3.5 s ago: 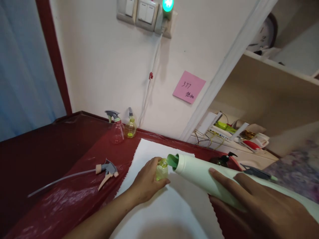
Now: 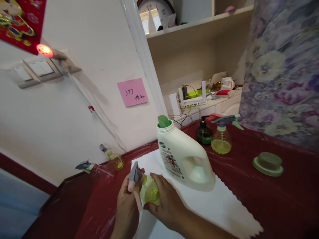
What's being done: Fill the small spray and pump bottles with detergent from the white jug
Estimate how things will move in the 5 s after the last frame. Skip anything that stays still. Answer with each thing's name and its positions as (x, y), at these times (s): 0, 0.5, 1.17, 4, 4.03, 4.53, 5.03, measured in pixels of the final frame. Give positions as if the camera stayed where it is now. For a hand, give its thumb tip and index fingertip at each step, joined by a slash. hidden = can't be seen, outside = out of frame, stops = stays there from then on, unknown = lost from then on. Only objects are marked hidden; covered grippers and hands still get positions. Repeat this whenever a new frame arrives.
yellow-green spray bottle body: (151, 190) (150, 190) (151, 191) (144, 190) stops
left hand: (142, 177)/(140, 170) (140, 178)/(138, 169) (143, 178)/(142, 172) (146, 183)/(146, 177) (145, 183)/(147, 177) (148, 179)/(147, 177) (152, 181)/(147, 175)
right hand: (149, 208)/(150, 175) (147, 207)/(149, 175) (150, 209)/(152, 174) (137, 180)/(152, 182) (136, 180)/(151, 182) (139, 179)/(154, 181) (141, 177)/(155, 180)

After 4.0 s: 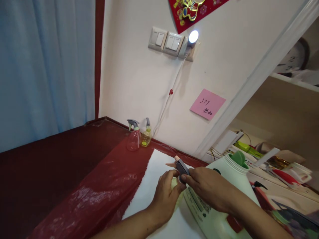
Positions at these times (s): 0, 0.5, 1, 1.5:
left hand: (184, 182)/(183, 177) (188, 182)/(183, 177) (190, 186)/(184, 175) (184, 181)/(185, 178)

